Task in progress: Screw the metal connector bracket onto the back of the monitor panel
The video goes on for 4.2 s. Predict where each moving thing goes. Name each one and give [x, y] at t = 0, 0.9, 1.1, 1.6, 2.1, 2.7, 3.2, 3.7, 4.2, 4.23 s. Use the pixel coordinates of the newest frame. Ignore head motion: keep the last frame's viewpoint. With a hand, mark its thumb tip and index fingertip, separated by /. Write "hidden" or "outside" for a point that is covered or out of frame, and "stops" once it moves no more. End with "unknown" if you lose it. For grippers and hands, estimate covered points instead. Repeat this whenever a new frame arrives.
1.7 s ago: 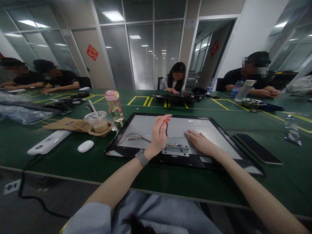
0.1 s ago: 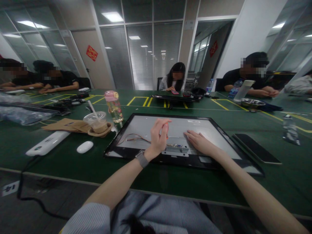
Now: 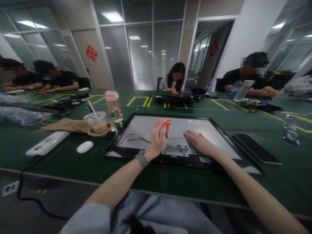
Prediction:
orange and black screwdriver: [167, 133] [166, 130] [165, 132] [169, 132] [170, 133] [171, 130] [176, 134] [180, 136] stops
left hand: [164, 124]/[172, 122] [170, 124]/[172, 120] [171, 124]/[171, 123] [174, 127]/[177, 121] [176, 129]/[180, 121] [173, 126]/[174, 116] [178, 129]/[175, 121] [179, 131]/[183, 123] [178, 129]/[183, 123] [179, 129]/[183, 123]

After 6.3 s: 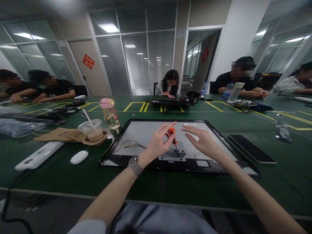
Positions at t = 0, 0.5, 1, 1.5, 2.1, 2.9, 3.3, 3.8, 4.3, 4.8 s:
left hand: [173, 134]/[178, 122] [167, 130]/[174, 121] [169, 130]/[175, 122] [173, 132]/[179, 127] [177, 137]/[182, 127] [173, 134]/[179, 123] [172, 133]/[178, 124] [172, 134]/[179, 122] [175, 134]/[177, 125] [174, 134]/[175, 128]

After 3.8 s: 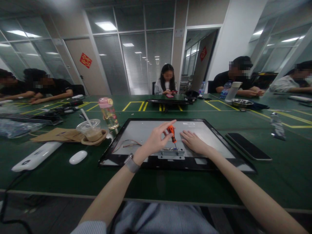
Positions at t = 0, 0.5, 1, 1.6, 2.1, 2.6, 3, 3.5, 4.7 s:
orange and black screwdriver: [173, 138] [173, 138] [171, 138] [155, 129] [152, 130] [148, 133] stops
metal connector bracket: [171, 151] [171, 151] [171, 151] [171, 151] [171, 151] [171, 149] [170, 143] [170, 144] [171, 150]
left hand: [172, 134]/[178, 122] [174, 134]/[176, 125] [173, 133]/[174, 128] [152, 130]/[155, 126] [164, 145]/[164, 135] [161, 153]/[164, 140] [162, 147]/[164, 136] [161, 147]/[163, 136] [159, 155]/[164, 141]
right hand: [182, 140]/[180, 134] [182, 140]/[180, 134] [182, 140]/[179, 134] [182, 140]/[179, 134] [181, 154]/[176, 141] [181, 152]/[178, 139] [179, 146]/[177, 136] [179, 147]/[176, 137] [181, 154]/[179, 141]

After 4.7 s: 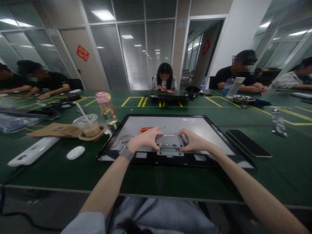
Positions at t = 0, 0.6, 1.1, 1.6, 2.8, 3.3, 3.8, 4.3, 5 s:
orange and black screwdriver: [150, 129] [151, 129] [150, 118] [162, 129] [172, 132] [172, 133] [170, 134] [166, 134] [163, 133]
left hand: [158, 151]/[163, 137] [147, 131]/[147, 129] [151, 118]/[150, 117] [165, 118]/[163, 113] [156, 134]/[158, 129] stops
right hand: [180, 150]/[179, 137] [180, 150]/[177, 138] [178, 137]/[176, 139] [177, 130]/[176, 133] [175, 128]/[178, 125] [174, 129]/[177, 126] [173, 130]/[177, 126] [169, 133]/[171, 127] [161, 134]/[160, 125]

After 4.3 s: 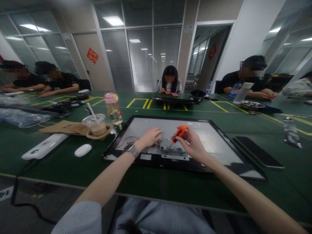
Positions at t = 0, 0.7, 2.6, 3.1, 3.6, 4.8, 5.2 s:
orange and black screwdriver: [176, 136] [170, 136] [169, 136] [173, 138] [172, 142] [173, 142] [174, 138]
right hand: [175, 136]/[177, 130] [167, 137]/[166, 127] [170, 129]/[162, 127] [178, 132]/[170, 128] [176, 138]/[168, 135] [173, 140]/[168, 136] [178, 134]/[172, 125]

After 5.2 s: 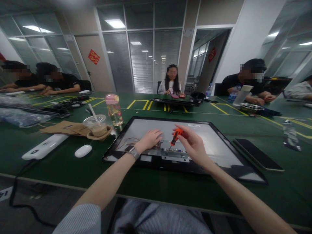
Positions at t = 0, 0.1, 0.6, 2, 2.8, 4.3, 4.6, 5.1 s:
right hand: [178, 136]/[172, 127] [177, 136]/[174, 128] [181, 132]/[176, 128] [179, 136]/[175, 135] [180, 133]/[174, 130] [181, 133]/[174, 129] [178, 135]/[175, 132] [176, 136]/[176, 135]

